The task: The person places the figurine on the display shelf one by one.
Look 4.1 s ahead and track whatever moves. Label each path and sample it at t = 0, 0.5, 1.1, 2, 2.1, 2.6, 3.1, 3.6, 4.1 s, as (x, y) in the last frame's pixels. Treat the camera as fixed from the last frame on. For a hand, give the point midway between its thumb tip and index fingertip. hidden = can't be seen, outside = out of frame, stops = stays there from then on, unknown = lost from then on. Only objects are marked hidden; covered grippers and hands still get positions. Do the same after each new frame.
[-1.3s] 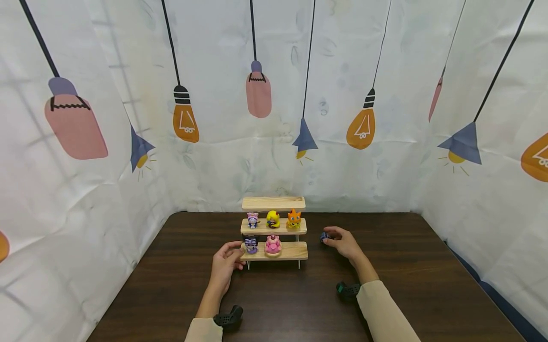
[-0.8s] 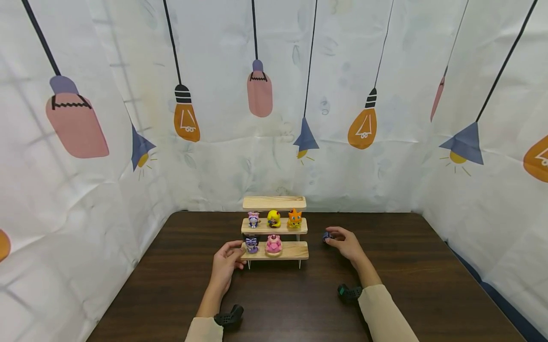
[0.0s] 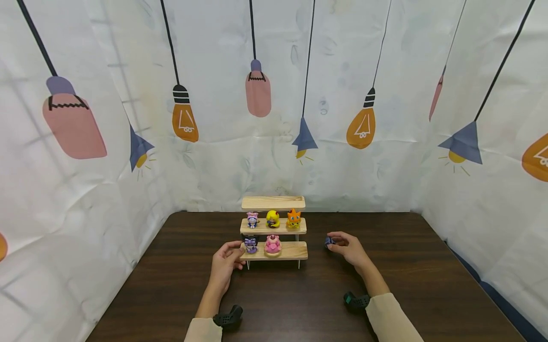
small dark blue figurine: (329, 241) (329, 243) (321, 238) (302, 243) (300, 244) (296, 246) (295, 246) (294, 247) hidden
right hand: (321, 242) (321, 244) (313, 239) (292, 244) (291, 245) (286, 247) stops

